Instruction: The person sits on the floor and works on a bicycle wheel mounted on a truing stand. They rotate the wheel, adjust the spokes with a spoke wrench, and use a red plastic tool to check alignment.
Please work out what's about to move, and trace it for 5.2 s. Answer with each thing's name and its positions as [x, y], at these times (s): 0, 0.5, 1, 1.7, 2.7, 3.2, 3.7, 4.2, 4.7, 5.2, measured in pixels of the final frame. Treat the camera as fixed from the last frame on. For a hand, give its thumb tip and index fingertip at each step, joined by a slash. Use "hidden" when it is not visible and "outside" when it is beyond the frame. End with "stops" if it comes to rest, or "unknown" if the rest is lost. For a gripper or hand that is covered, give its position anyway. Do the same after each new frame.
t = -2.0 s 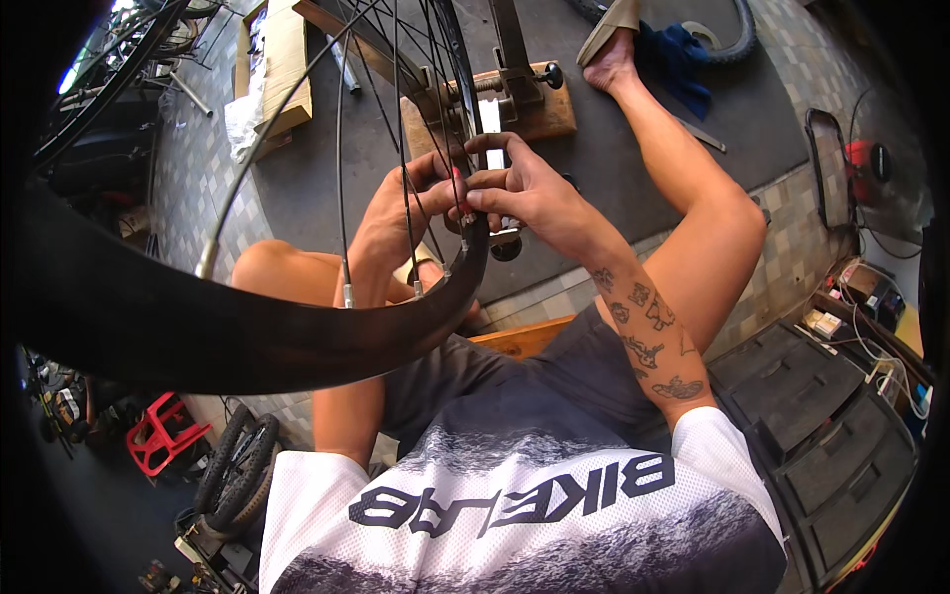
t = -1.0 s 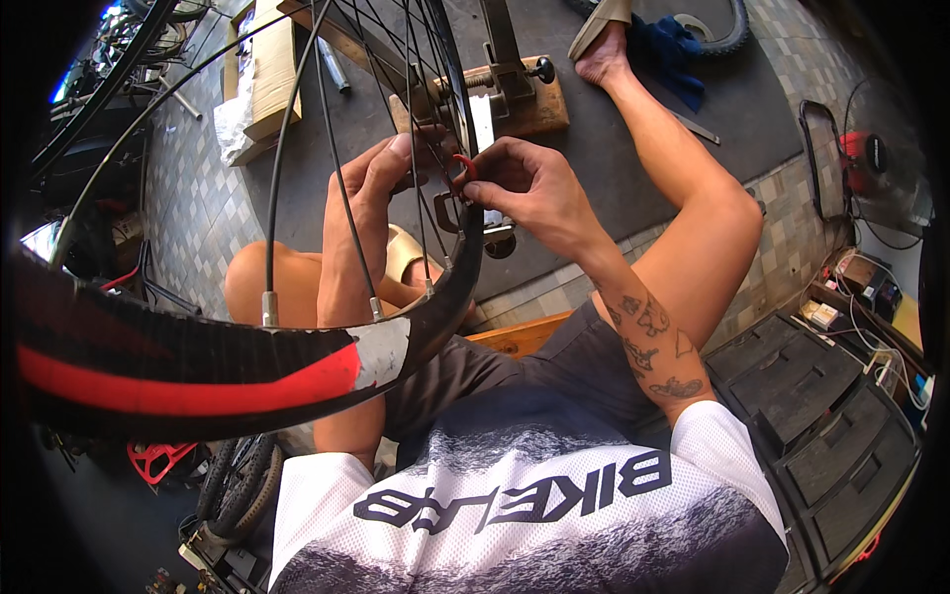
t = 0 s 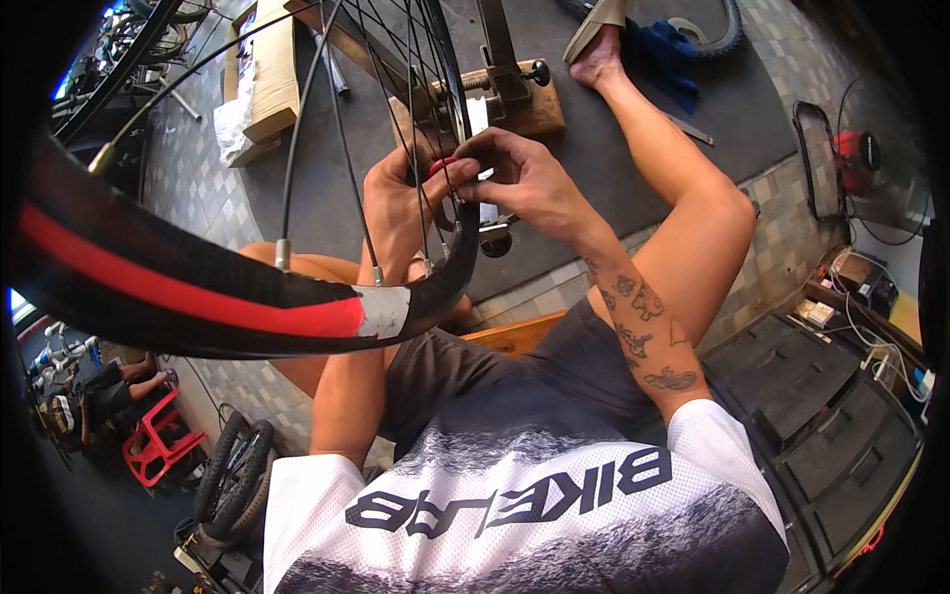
black and red bicycle wheel: [282, 163] [285, 160] [281, 161] [283, 166] [286, 166] [543, 22] [554, 25] [561, 31] [559, 34] [552, 27]
red spoke wrench: [444, 169] [457, 169] [448, 175] [464, 150] [453, 180] [467, 161] [497, 137] [468, 168] [470, 167] [510, 114]
left hand: [466, 173]/[452, 163] [430, 124]/[437, 107] [423, 129]/[429, 111] [432, 133]/[433, 147] [406, 156]/[430, 141] [469, 161]/[462, 153] [446, 138]/[456, 121] [442, 135]/[453, 120] [463, 161]/[470, 160] [433, 143]/[451, 118]
right hand: [465, 191]/[459, 156] [469, 184]/[467, 158] [455, 184]/[447, 157] [466, 162]/[465, 149] [468, 185]/[461, 149] [490, 181]/[481, 152] [492, 143]/[492, 129] [478, 179]/[476, 155] [474, 180]/[475, 145] [500, 135]/[507, 124]

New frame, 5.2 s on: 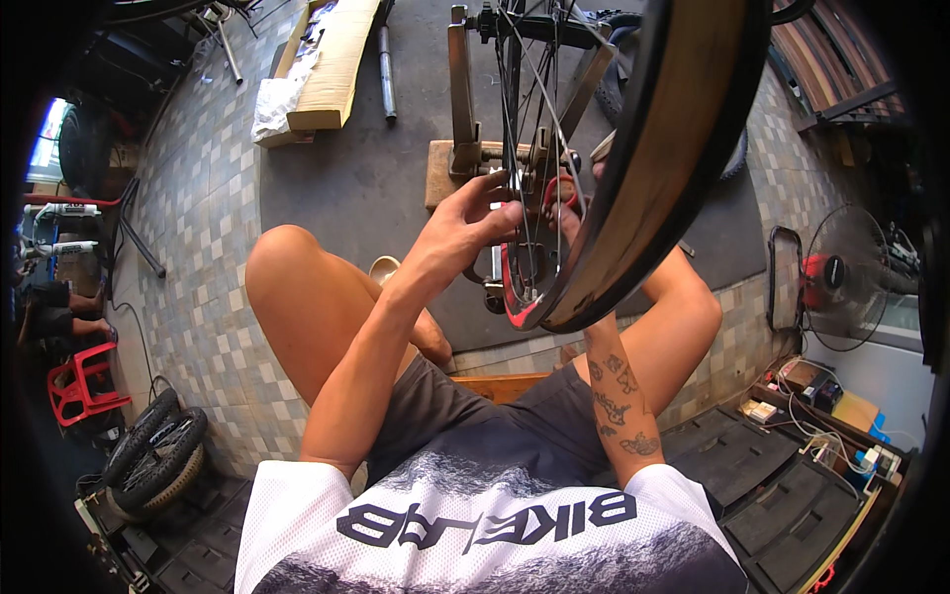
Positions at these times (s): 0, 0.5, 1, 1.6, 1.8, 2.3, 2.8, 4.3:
black and red bicycle wheel: [623, 141] [623, 146] [612, 149] [617, 148] [617, 150] [620, 153] [615, 154] [606, 154]
red spoke wrench: [560, 195] [514, 232] [511, 230] [546, 220] [520, 235] [512, 225] stops
left hand: [509, 199]/[514, 182] [509, 199]/[502, 179] [520, 226]/[519, 221] [518, 197]/[507, 169] [520, 190]/[508, 162] [506, 192]/[500, 171] [523, 225]/[511, 219] [525, 225]/[519, 211]
right hand: [547, 209]/[554, 201] [521, 247]/[524, 218] [517, 242]/[521, 205] [541, 232]/[544, 212] [527, 247]/[530, 226] [515, 241]/[518, 216] [520, 245]/[521, 223] [521, 244]/[523, 214]

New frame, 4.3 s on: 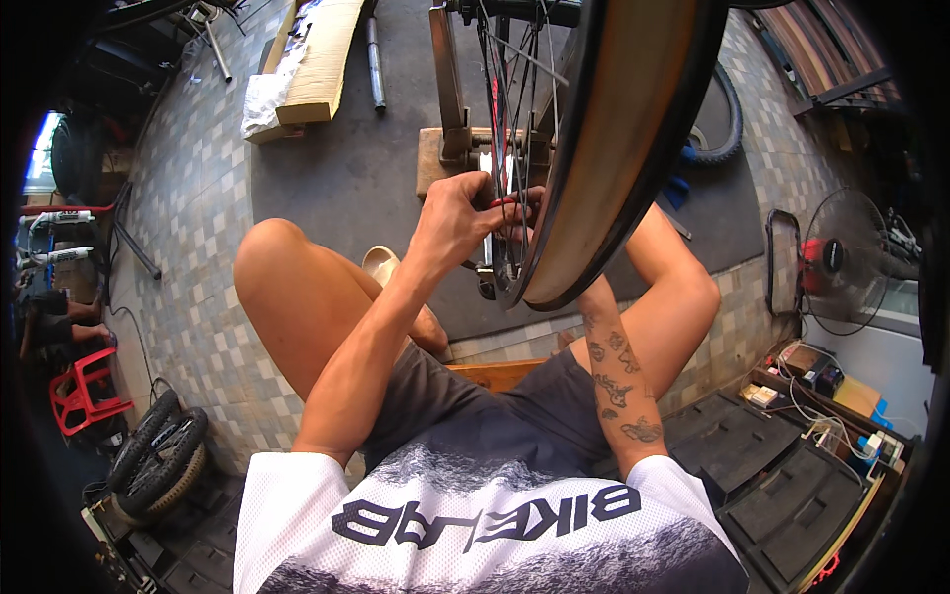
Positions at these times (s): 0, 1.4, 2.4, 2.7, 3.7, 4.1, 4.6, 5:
left hand: [515, 207]/[509, 194] [494, 203]/[503, 206] [515, 189]/[504, 150] [502, 189]/[493, 169] [496, 168]/[498, 151] [502, 172]/[497, 155] [497, 202]/[509, 208] [520, 197]/[502, 205]

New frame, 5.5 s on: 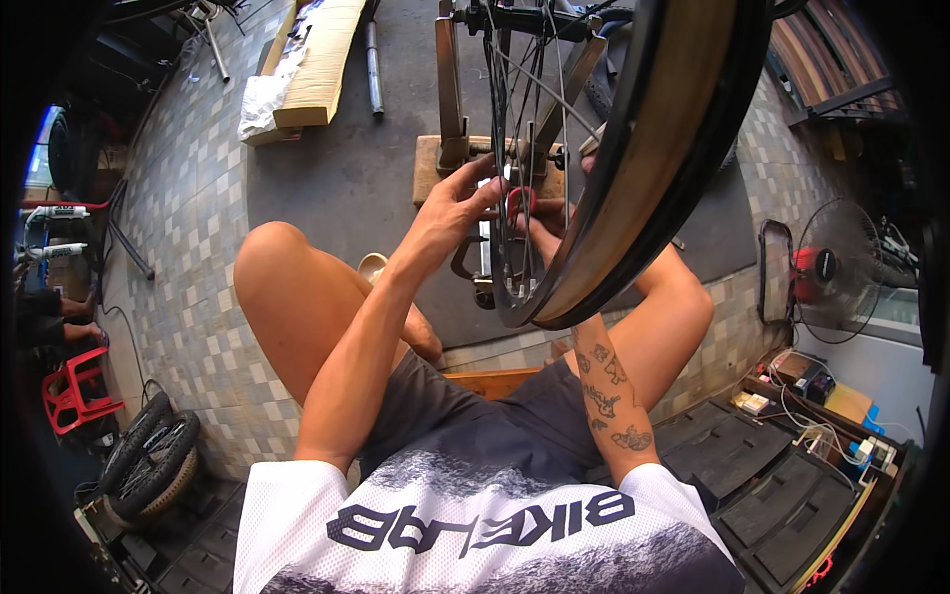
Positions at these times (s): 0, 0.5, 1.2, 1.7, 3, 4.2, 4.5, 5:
red spoke wrench: [518, 205] [501, 224] [502, 212] [514, 223] [526, 191] [543, 222] [516, 220] [517, 210]
left hand: [499, 180]/[500, 163] [496, 183]/[496, 176] [514, 219]/[500, 207] [507, 185]/[499, 160] [482, 176]/[500, 184] [498, 187]/[496, 174] [511, 187]/[503, 164] [510, 193]/[510, 188]
right hand: [518, 217]/[524, 206] [506, 235]/[512, 204] [503, 236]/[508, 208] [512, 235]/[519, 212] [525, 208]/[528, 198] [543, 239]/[546, 227] [517, 234]/[524, 221] [513, 228]/[519, 215]

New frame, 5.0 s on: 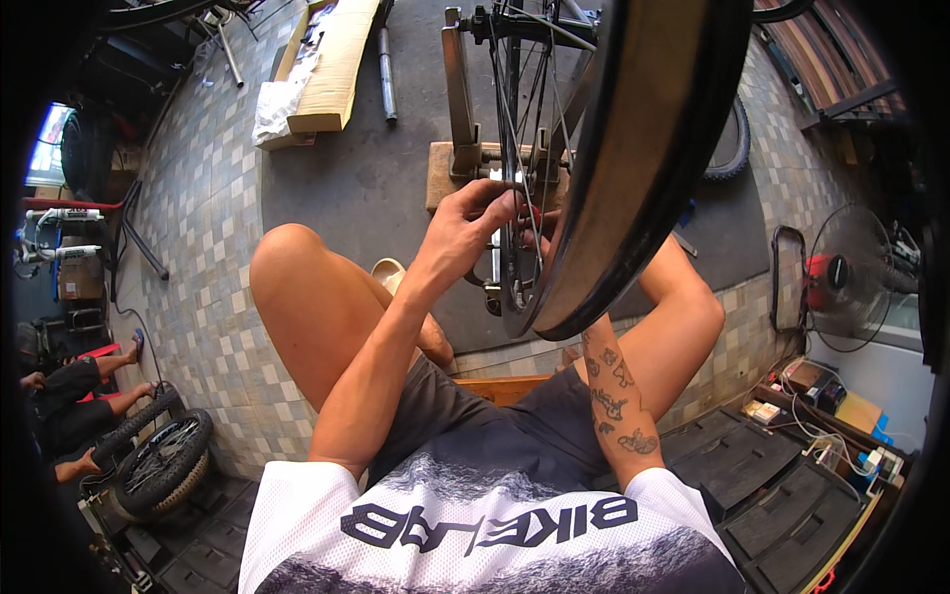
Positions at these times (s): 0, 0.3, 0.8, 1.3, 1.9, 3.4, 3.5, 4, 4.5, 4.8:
black and red bicycle wheel: [612, 148] [608, 154] [607, 155] [397, 93] [385, 82] [370, 100] [368, 104] stops
red spoke wrench: [527, 217] [523, 221] [515, 229] [508, 226] [499, 241] [521, 236] [510, 238] [507, 235] [505, 223] [507, 227]
left hand: [518, 200]/[519, 196] [529, 201]/[526, 198] [510, 217]/[526, 213] [519, 231]/[498, 227] [490, 231]/[505, 219] [510, 199]/[513, 188] [509, 198]/[514, 186] [505, 192]/[511, 182] [516, 233]/[495, 227] [520, 232]/[502, 230]
right hand: [523, 235]/[529, 222] [521, 240]/[525, 216] [517, 241]/[533, 213] [511, 247]/[519, 229] [511, 250]/[522, 217] [528, 250]/[530, 232] [519, 257]/[521, 239] [514, 253]/[519, 237] [511, 250]/[526, 223] [512, 245]/[517, 218]

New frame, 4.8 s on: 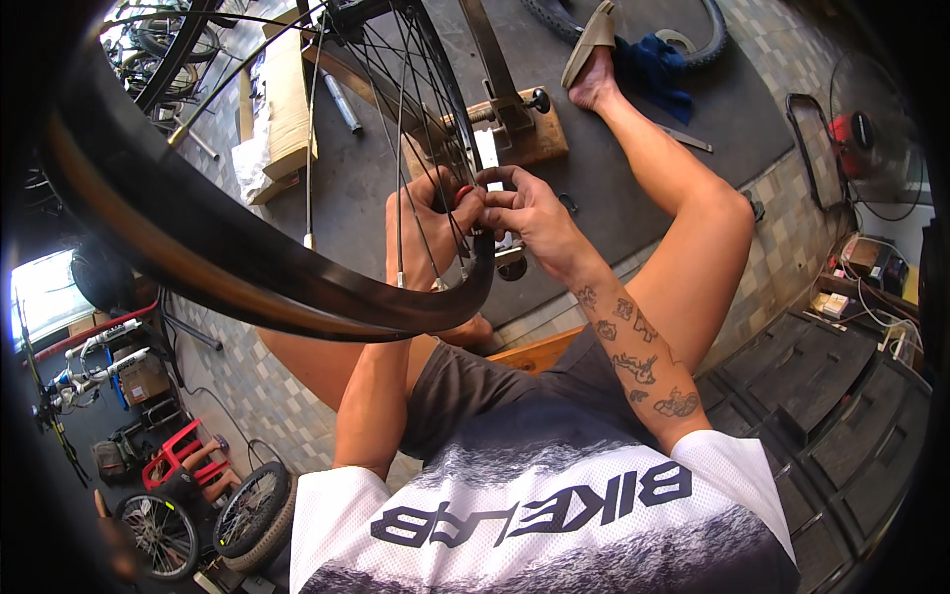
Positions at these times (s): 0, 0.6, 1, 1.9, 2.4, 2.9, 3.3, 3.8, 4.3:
black and red bicycle wheel: [289, 148] [280, 159] [284, 158] [291, 151] [258, 132] [280, 156] [280, 161] [278, 170] [283, 177]
red spoke wrench: [468, 195] [464, 216] [466, 197] [557, 226] hidden hidden hidden hidden hidden
black spoke wrench: [567, 203] [567, 203] [567, 203] [567, 203] [564, 203] [493, 179] [489, 188] [482, 185] [487, 192]
left hand: [481, 194]/[465, 199] [450, 215]/[474, 189] [469, 207]/[467, 194] [464, 184]/[469, 180] [461, 188]/[467, 184] [461, 169]/[463, 163] [457, 163]/[460, 155] [457, 160]/[460, 154] [455, 162]/[468, 189]
right hand: [476, 210]/[478, 181] [474, 231]/[488, 179] [474, 224]/[477, 184] [549, 227]/[559, 228] [555, 209]/[565, 206] [479, 193]/[475, 189] [473, 199]/[465, 191] [485, 219]/[488, 189] [498, 221]/[467, 242]

